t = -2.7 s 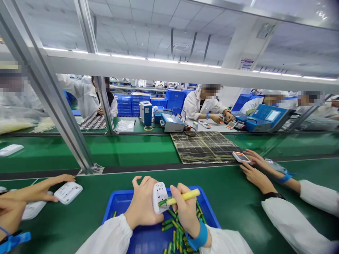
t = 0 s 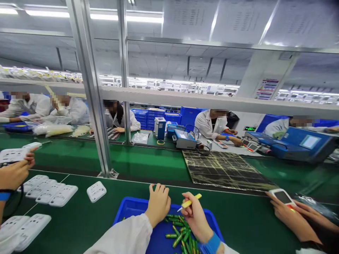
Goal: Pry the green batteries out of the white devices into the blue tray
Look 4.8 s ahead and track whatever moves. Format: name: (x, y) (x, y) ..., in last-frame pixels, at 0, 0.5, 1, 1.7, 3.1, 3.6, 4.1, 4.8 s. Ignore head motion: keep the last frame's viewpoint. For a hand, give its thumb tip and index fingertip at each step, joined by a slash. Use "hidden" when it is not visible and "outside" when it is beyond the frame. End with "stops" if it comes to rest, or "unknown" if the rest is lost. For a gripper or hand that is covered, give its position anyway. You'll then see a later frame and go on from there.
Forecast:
yellow pry tool: (190, 202) (189, 200) (188, 199) (187, 199) (205, 185) (202, 189) (199, 194) (198, 205)
white device: (282, 198) (282, 198) (282, 198) (282, 198) (201, 185) (180, 193) (171, 191) (172, 201)
pair of green batteries: hidden hidden hidden hidden hidden (174, 199) (169, 198) (175, 211)
left hand: (167, 195)/(170, 192) (167, 193)/(169, 195) (166, 196)/(168, 198) (166, 197)/(169, 196) (168, 194)/(172, 184) unknown
right hand: (185, 192)/(189, 201) (183, 191)/(189, 199) (183, 191)/(188, 198) (183, 192)/(188, 199) (194, 189)/(201, 187) (183, 187)/(168, 187) (195, 180)/(182, 186) (183, 194)/(189, 208)

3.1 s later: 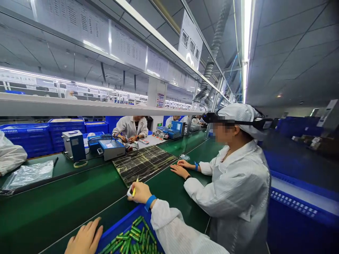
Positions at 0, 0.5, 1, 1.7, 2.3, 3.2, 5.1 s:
yellow pry tool: (135, 189) (132, 195) (128, 203) (127, 217) (128, 250) (129, 211) (116, 223)
white device: (130, 192) (103, 221) (93, 228) (93, 241) (91, 251) (85, 238) hidden
pair of green batteries: hidden (101, 234) (97, 239) (105, 249) outside (97, 250) hidden
right hand: (127, 200)/(132, 193) (111, 209)/(92, 225) (121, 192)/(111, 209) (109, 219)/(120, 228) (104, 248)/outside (116, 211)/(124, 219) (106, 225)/(117, 223)

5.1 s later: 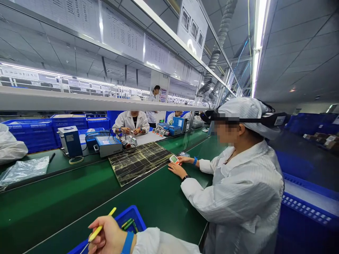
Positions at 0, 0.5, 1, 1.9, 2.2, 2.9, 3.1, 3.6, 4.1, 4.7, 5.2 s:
yellow pry tool: (101, 227) (104, 225) (107, 221) (118, 200) (107, 209) (105, 212) (115, 203) (101, 237) outside outside outside
white device: (174, 159) (174, 159) (158, 175) (119, 212) (112, 215) (102, 225) (105, 235) (105, 239) (105, 239) (106, 242) (110, 243)
pair of green batteries: hidden hidden hidden hidden hidden (79, 245) outside outside hidden hidden hidden
right hand: (91, 229)/(102, 228) (97, 222)/(106, 225) (100, 217)/(107, 220) (106, 201)/(111, 203) (102, 225)/(107, 209) (92, 211)/(97, 211) (106, 196)/(102, 205) (74, 245)/outside outside outside outside

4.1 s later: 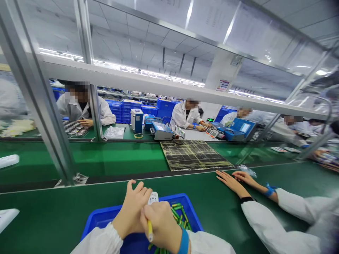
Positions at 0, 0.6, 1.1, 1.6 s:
yellow pry tool: (150, 229) (138, 229) (143, 216) (153, 205)
white device: (153, 200) (157, 202) (159, 205) (155, 219)
left hand: (152, 215)/(152, 200) (148, 199)/(157, 197) (160, 224)/(160, 215) (150, 231)/(157, 214)
right hand: (143, 215)/(145, 222) (137, 227)/(146, 219) (143, 225)/(151, 215) (154, 209)/(156, 214)

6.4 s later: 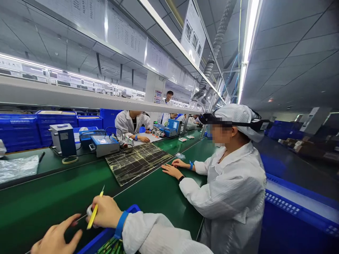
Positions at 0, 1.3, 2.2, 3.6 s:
yellow pry tool: (95, 210) (118, 206) (114, 212) (97, 235)
white device: (92, 214) (78, 234) (87, 238) (87, 253)
pair of green batteries: hidden (81, 243) (88, 248) hidden
right hand: (87, 222)/(93, 212) (106, 200)/(110, 213) (104, 206)/(109, 220) (90, 233)/(91, 246)

